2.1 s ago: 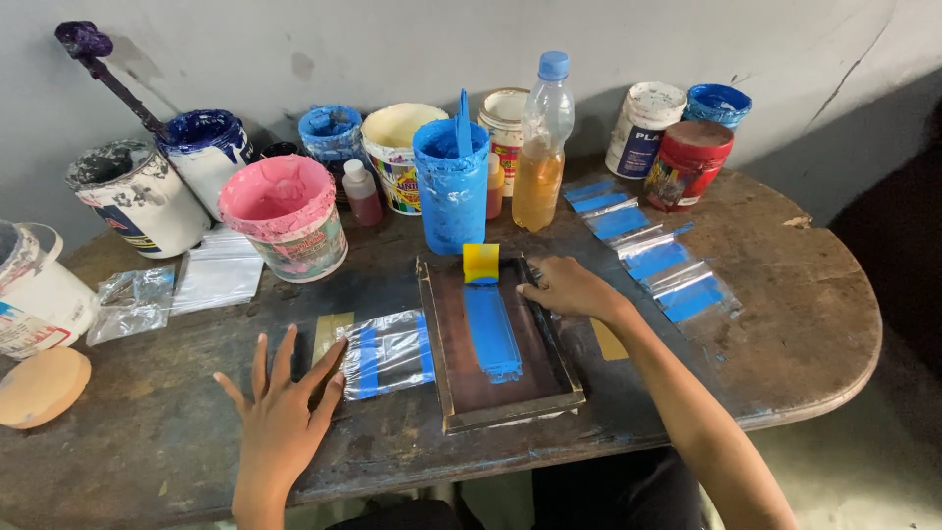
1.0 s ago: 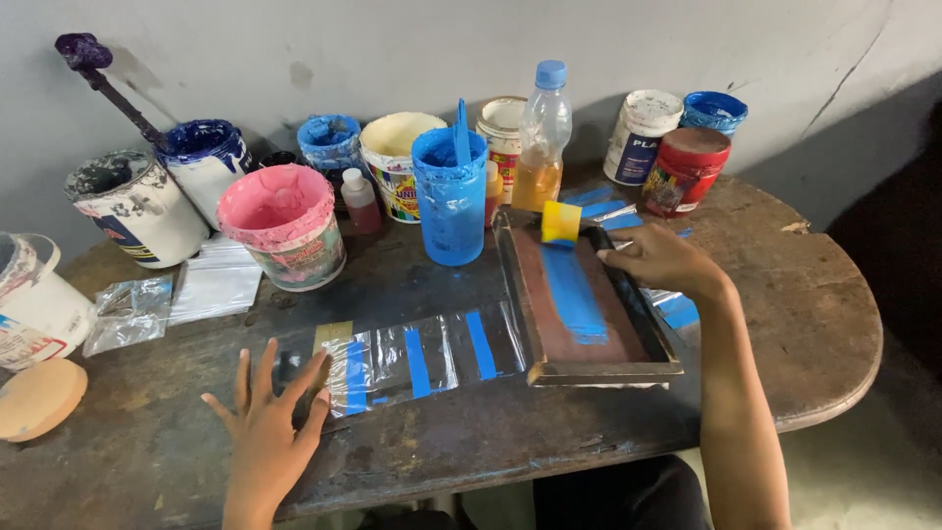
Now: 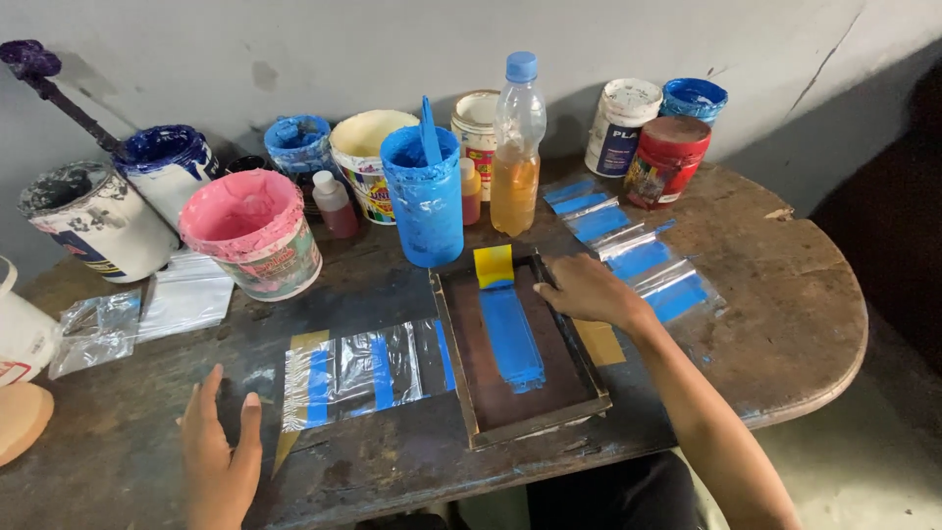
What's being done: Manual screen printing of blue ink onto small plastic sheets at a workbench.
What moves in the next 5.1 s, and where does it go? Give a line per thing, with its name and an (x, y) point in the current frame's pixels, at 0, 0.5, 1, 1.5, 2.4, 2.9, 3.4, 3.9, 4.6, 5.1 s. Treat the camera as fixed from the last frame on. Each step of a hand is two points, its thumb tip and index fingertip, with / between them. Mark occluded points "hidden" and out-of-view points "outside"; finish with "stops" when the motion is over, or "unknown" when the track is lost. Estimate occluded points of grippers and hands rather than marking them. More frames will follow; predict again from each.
yellow squeegee card: (495, 266) (495, 266) (495, 266) (495, 266) (496, 287) (496, 292) (497, 289) (517, 349) (506, 290) (501, 294)
left hand: (252, 394)/(220, 367) (258, 395)/(220, 367) (260, 397)/(221, 368) (268, 400)/(235, 361) (285, 402)/(271, 371) (286, 402)/(270, 372) (286, 402)/(272, 374) (286, 401)/(270, 374) (311, 408)/(317, 386) (515, 434)/(463, 357)
right hand: (536, 290)/(545, 275) (533, 292)/(536, 264) (534, 293)/(539, 275) (526, 265)/(539, 244) (507, 287)/(503, 275) (508, 296)/(505, 289) (509, 292)/(508, 287) (527, 342)/(532, 339) (515, 291)/(513, 281) (515, 297)/(512, 288)

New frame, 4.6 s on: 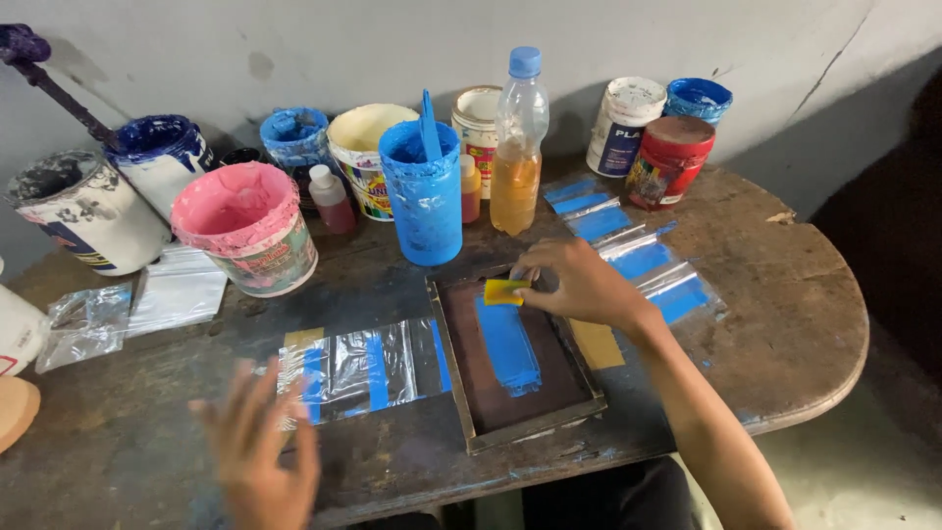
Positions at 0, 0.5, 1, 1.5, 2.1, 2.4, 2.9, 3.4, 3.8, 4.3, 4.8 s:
yellow squeegee card: (505, 291) (500, 295) (499, 298) (499, 303) (495, 304) (495, 312) (502, 336) (510, 373) (514, 384) (509, 305) (483, 294)
left hand: (304, 409)/(310, 387) (512, 439)/(460, 359) (523, 447)/(452, 356) (551, 427)/(455, 345) (559, 418)/(447, 342) stops
right hand: (514, 293)/(512, 282) (514, 298)/(510, 289) (515, 302)/(513, 293) (513, 309)/(495, 296) (511, 307)/(499, 302) (523, 311)/(508, 312) (547, 343)/(511, 340) (560, 383)/(528, 381) (564, 396)/(536, 394) (531, 303)/(507, 295) (508, 295)/(487, 286)

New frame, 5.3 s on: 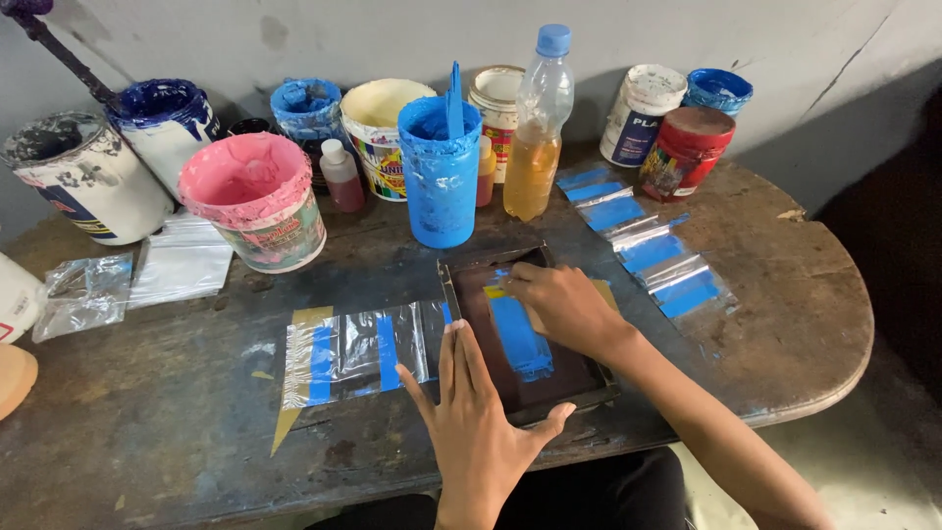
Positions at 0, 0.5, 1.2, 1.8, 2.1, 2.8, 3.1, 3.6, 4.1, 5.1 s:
yellow squeegee card: (497, 291) (508, 328) (523, 368) (527, 338) (516, 270) (497, 260) stops
left hand: (574, 406)/(462, 326) (574, 406)/(465, 327) (576, 406)/(465, 328) (572, 406)/(461, 328) (572, 407)/(459, 326) (571, 405)/(460, 327) (569, 408)/(466, 324) (471, 407)/(420, 351) (272, 373)/(271, 337) (293, 376)/(294, 355)
right hand: (531, 290)/(504, 290) (546, 331)/(518, 328) (566, 394)/(533, 365) (547, 334)/(522, 324) (530, 267)/(512, 244) (504, 249)/(487, 232) (504, 249)/(493, 222) (539, 277)/(547, 236) (546, 289)/(550, 241) (549, 296)/(551, 241)

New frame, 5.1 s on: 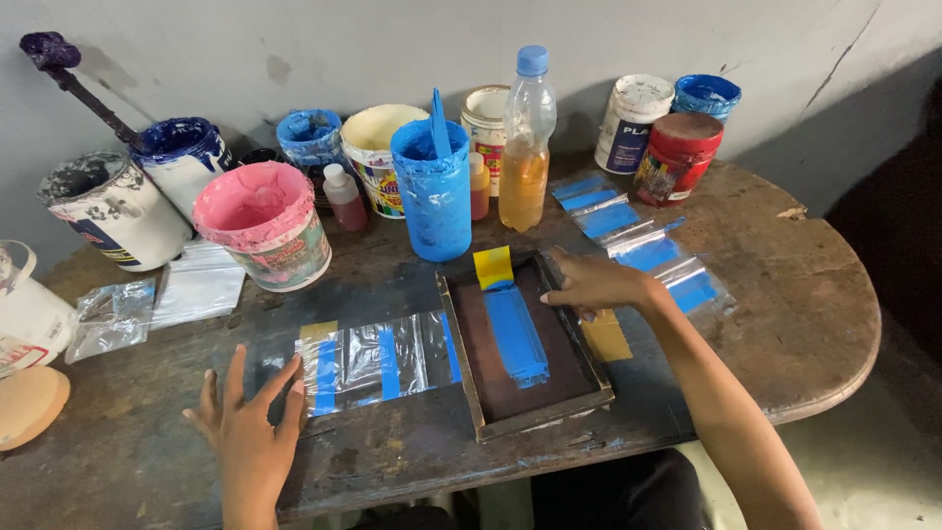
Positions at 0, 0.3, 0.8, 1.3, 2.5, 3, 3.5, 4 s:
wooden screen printing frame: (521, 342) (520, 342) (522, 343) (523, 339) (525, 334) (529, 333) (574, 288) (554, 308)
yellow squeegee card: (493, 268) (492, 267) (495, 268) (496, 264) (501, 259) (503, 257) (547, 208) (526, 223)
left hand: (300, 386)/(302, 367) (301, 386)/(301, 365) (300, 387)/(302, 367) (297, 389)/(301, 369) (296, 393)/(299, 369) (297, 391)/(297, 370) (283, 390)/(265, 358) (460, 456)/(418, 378)
right hand: (543, 302)/(546, 249) (543, 302)/(545, 247) (544, 300)/(550, 245) (546, 299)/(551, 245) (549, 298)/(554, 246) (551, 297)/(557, 244) (600, 254)/(586, 212) (585, 261)/(576, 215)

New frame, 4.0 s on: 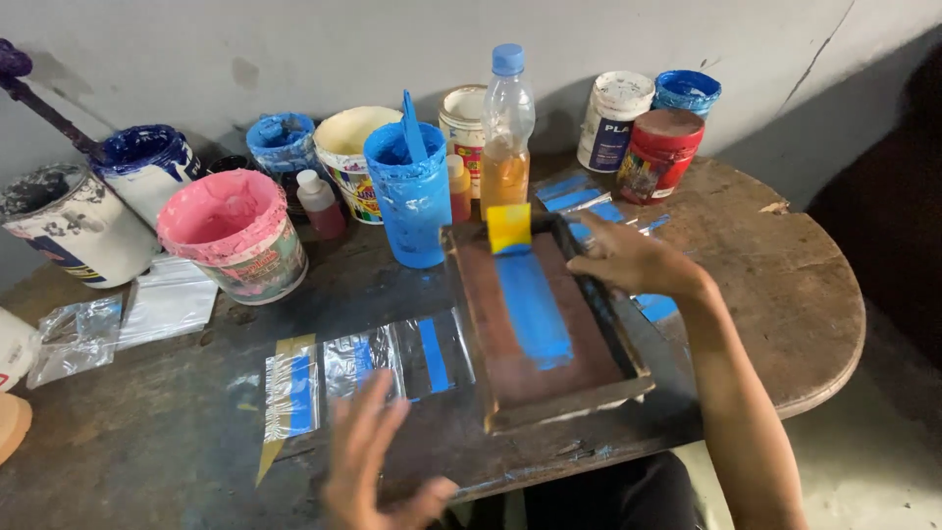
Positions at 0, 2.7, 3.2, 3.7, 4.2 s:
wooden screen printing frame: (540, 317) (128, 467) stops
yellow squeegee card: (509, 228) (79, 424) stops
clear plastic sheet with blue stripes: (389, 365) (433, 345) (458, 334) (458, 334) (460, 317)
left hand: (445, 477)/(400, 397) (223, 508)/(214, 489) (329, 353)/(327, 329) (335, 346)/(336, 344) (334, 325)/(335, 326)
right hand: (571, 266)/(561, 219) (538, 279)/(536, 271) (562, 273)/(560, 260) (565, 270)/(555, 260) (575, 258)/(565, 237)

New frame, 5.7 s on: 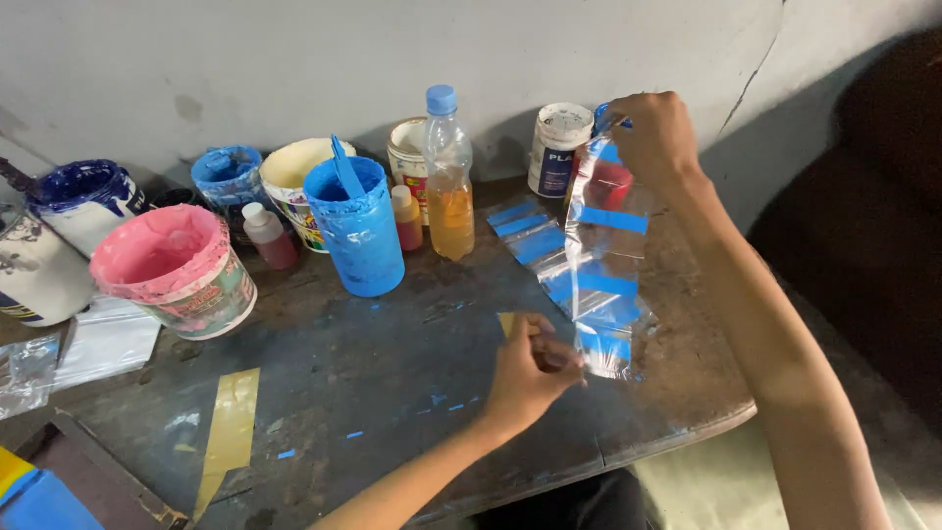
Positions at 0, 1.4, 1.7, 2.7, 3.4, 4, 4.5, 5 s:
clear plastic sheet with blue stripes: (606, 243) (561, 268) (561, 272) (566, 262) (570, 270) (572, 274) (566, 266) (574, 274)
left hand: (588, 365)/(560, 338) (628, 339)/(605, 329) (641, 370)/(632, 344) (591, 333)/(581, 331) (514, 228)/(520, 217) (529, 139)/(540, 124) (415, 69)/(430, 63) (429, 95)/(443, 88)
right hand: (626, 132)/(599, 126) (516, 198)/(520, 210) (514, 203)/(492, 205) (585, 241)/(571, 227) (577, 218)/(588, 223) (544, 217)/(545, 216) (571, 205)/(561, 204) (599, 194)/(589, 195)

